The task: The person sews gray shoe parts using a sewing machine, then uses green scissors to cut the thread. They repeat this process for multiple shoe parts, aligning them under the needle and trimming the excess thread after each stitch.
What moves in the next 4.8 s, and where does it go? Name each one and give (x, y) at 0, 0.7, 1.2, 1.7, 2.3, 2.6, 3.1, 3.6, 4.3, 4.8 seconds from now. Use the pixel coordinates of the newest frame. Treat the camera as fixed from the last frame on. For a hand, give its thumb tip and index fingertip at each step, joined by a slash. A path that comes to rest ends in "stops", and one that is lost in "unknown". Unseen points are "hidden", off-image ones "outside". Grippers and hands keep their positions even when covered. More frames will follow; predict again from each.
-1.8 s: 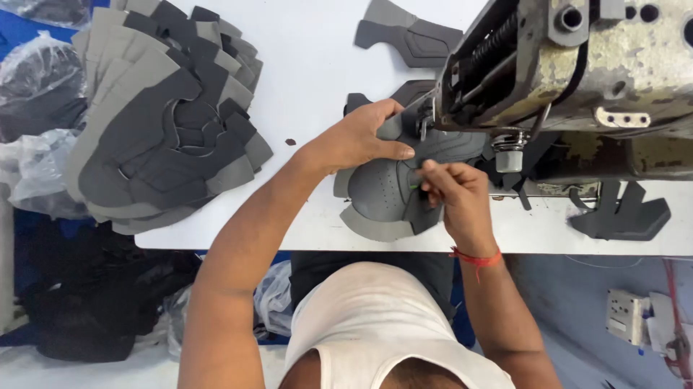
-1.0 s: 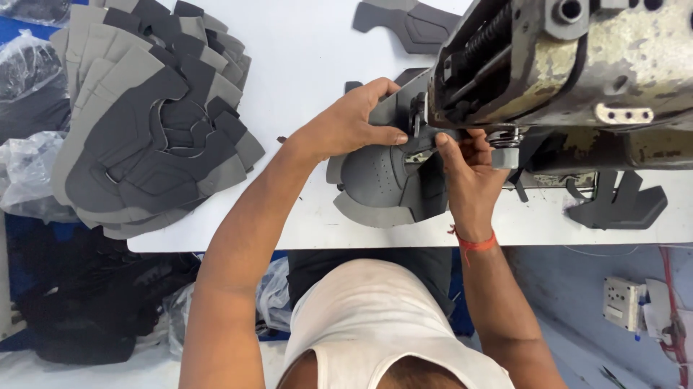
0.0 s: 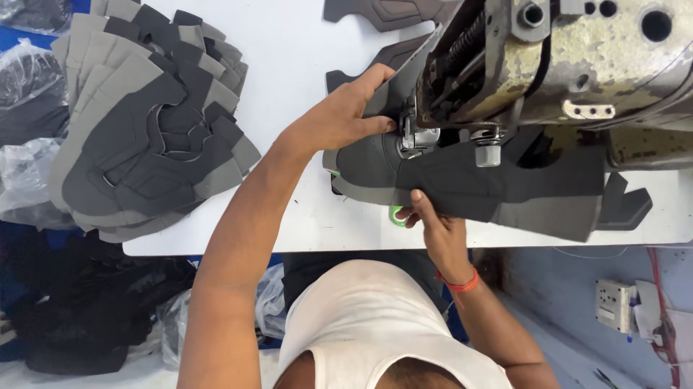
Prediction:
gray two-tone shoe upper: (433, 168) (414, 157) (412, 153) (412, 143) (412, 144) (420, 149) (422, 141) (422, 151) (426, 146) (435, 138)
gray two-tone shoe upper: (390, 22) (390, 22) (390, 22) (390, 22) (390, 22) (390, 22) (390, 22) (299, 116) (279, 190) (299, 186)
green scissors: (396, 214) (396, 214) (396, 214) (396, 214) (396, 214) (396, 214) (387, 209) (387, 213) (375, 258) (339, 196)
left hand: (394, 126)/(396, 91) (391, 131)/(391, 96) (398, 140)/(386, 108) (402, 135)/(386, 109) (399, 139)/(384, 109) (367, 135)/(365, 134) (345, 83)/(363, 72) (349, 161)/(324, 128) (311, 171)/(290, 139) (319, 175)/(304, 150)
right hand: (418, 194)/(407, 195) (469, 183)/(466, 190) (444, 170)/(472, 138) (459, 146)/(486, 113) (454, 160)/(492, 129) (461, 192)/(455, 188) (404, 236)/(413, 218) (404, 238)/(415, 233) (390, 283)/(414, 275) (348, 231)/(378, 219)

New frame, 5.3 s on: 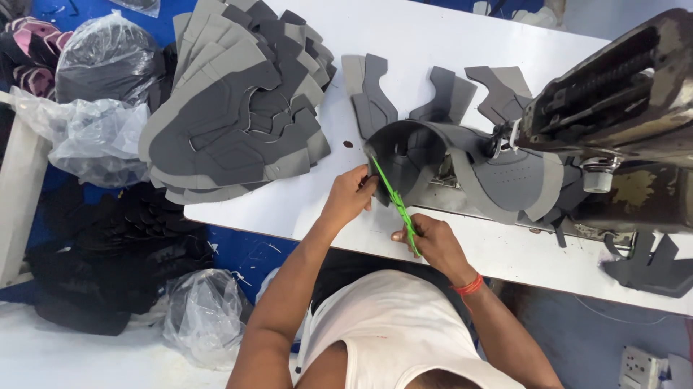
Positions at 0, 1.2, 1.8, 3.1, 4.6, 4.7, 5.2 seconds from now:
gray two-tone shoe upper: (482, 168) (461, 157) (460, 141) (451, 144) stops
green scissors: (397, 203) (429, 215) stops
left hand: (375, 181)/(376, 185) (466, 172)/(471, 178) (468, 149)/(471, 162) (428, 240)/(420, 240) (421, 245)/(414, 245) stops
right hand: (399, 236)/(408, 241) (518, 189)/(541, 166) (519, 164)/(514, 176) (571, 108)/(578, 97) (590, 191)/(594, 180) (555, 205)/(569, 200) (514, 225)/(525, 223)

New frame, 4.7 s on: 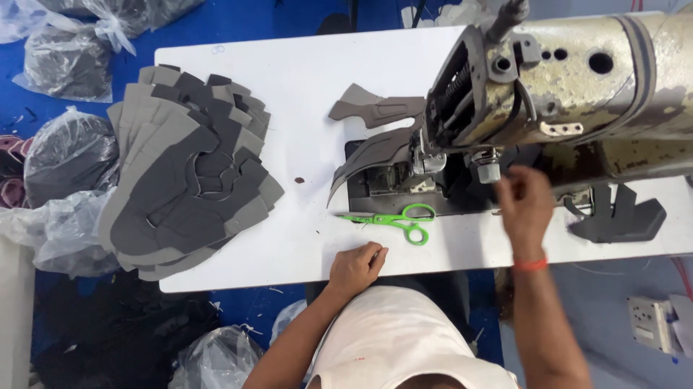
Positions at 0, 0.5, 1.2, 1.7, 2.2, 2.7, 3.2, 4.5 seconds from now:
gray two-tone shoe upper: (179, 200) (179, 200) (179, 200) (179, 200) (179, 200) (179, 200) (187, 191) (444, 242)
small black fabric piece: hidden (472, 191) (415, 205) (407, 208) (409, 206) (395, 209) (394, 213) (531, 246)
left hand: (385, 251)/(379, 253) (384, 254)/(377, 256) (388, 252)/(380, 254) (385, 250)/(376, 254) (389, 256)/(381, 257) (332, 231)/(335, 222) (168, 187)/(124, 157) (403, 242)/(404, 230)
right hand: (500, 180)/(513, 172) (469, 208)/(479, 204) (423, 238)/(423, 228) (420, 240)/(418, 230) (423, 231)/(422, 223) (414, 229)/(411, 217) (413, 234)/(411, 222) (532, 263)/(536, 255)

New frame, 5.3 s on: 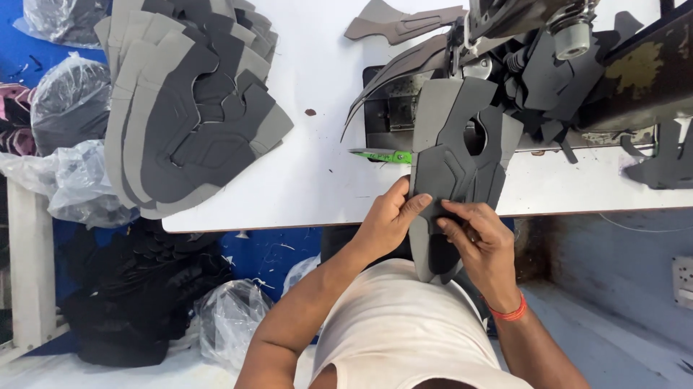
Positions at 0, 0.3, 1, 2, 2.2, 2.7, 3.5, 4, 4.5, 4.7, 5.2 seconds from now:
gray two-tone shoe upper: (457, 184) (456, 185) (442, 188) (437, 197) (438, 197) (451, 199) (460, 186) (461, 185) (458, 186) (455, 186) (446, 190)
left hand: (427, 198)/(417, 202) (434, 204)/(430, 190) (399, 210)/(396, 191) (403, 221)/(398, 196) (409, 230)/(410, 216) (420, 225)/(417, 216) (427, 212)/(423, 202) (426, 211)/(420, 199) (425, 211)/(423, 199) (424, 211)/(420, 199) (429, 225)/(425, 210)
right hand: (440, 225)/(443, 204) (440, 225)/(442, 204) (455, 216)/(439, 189) (438, 236)/(441, 198) (438, 241)/(445, 204) (517, 216)/(549, 181) (480, 227)/(480, 220) (479, 226)/(480, 219) (478, 225)/(481, 215) (477, 224)/(483, 210) (454, 223)/(458, 189)

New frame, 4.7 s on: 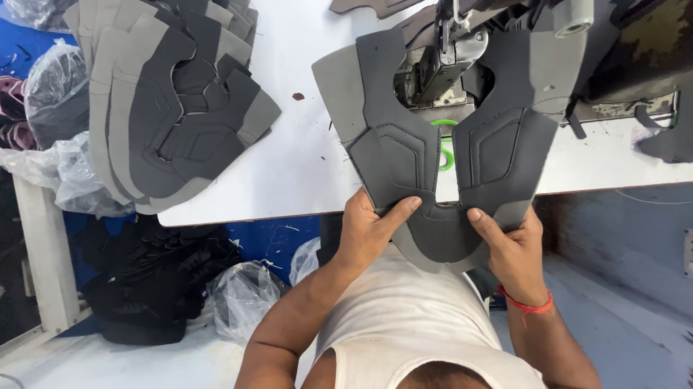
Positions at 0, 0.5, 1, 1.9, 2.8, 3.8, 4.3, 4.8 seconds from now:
gray two-tone shoe upper: (448, 173) (439, 178) (439, 181) (445, 190) (456, 170) (459, 122) (465, 105) (462, 105)
left hand: (416, 201)/(412, 187) (422, 215)/(418, 199) (426, 222)/(423, 203) (410, 188)/(406, 176) (421, 148)/(405, 162) (427, 77)/(411, 95) (435, 89)/(409, 65) (428, 95)/(406, 49)
right hand: (475, 211)/(482, 195) (449, 212)/(453, 175) (446, 218)/(457, 192) (456, 229)/(469, 198) (465, 224)/(488, 185) (472, 159)/(505, 86) (477, 132)/(509, 63) (474, 108)/(483, 115)

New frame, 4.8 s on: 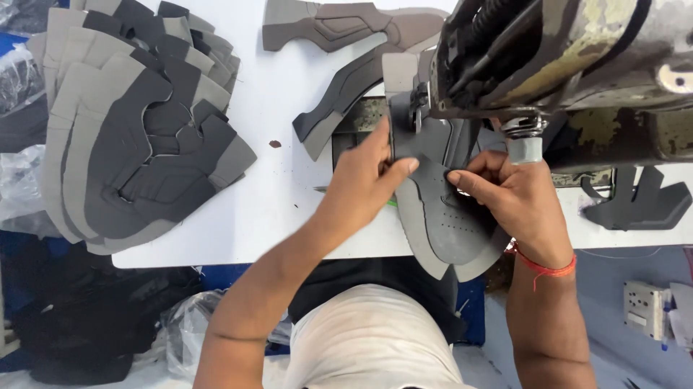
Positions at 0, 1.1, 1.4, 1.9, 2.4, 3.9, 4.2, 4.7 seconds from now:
gray two-tone shoe upper: (446, 173) (401, 157) (398, 165) (397, 169) (399, 161) (416, 160) (417, 162) (414, 152)
left hand: (415, 164)/(395, 114) (417, 93)/(441, 83) (406, 138)/(405, 99) (403, 146)/(417, 95) (406, 135)/(422, 83) (403, 112)/(409, 71) (393, 133)/(398, 96) (397, 145)/(384, 101)
right hand: (457, 175)/(464, 181) (420, 149)/(444, 113) (422, 146)/(442, 117) (442, 137)/(440, 113) (445, 127)/(451, 114) (417, 193)/(404, 199) (467, 188)/(458, 187) (441, 180)/(467, 145)

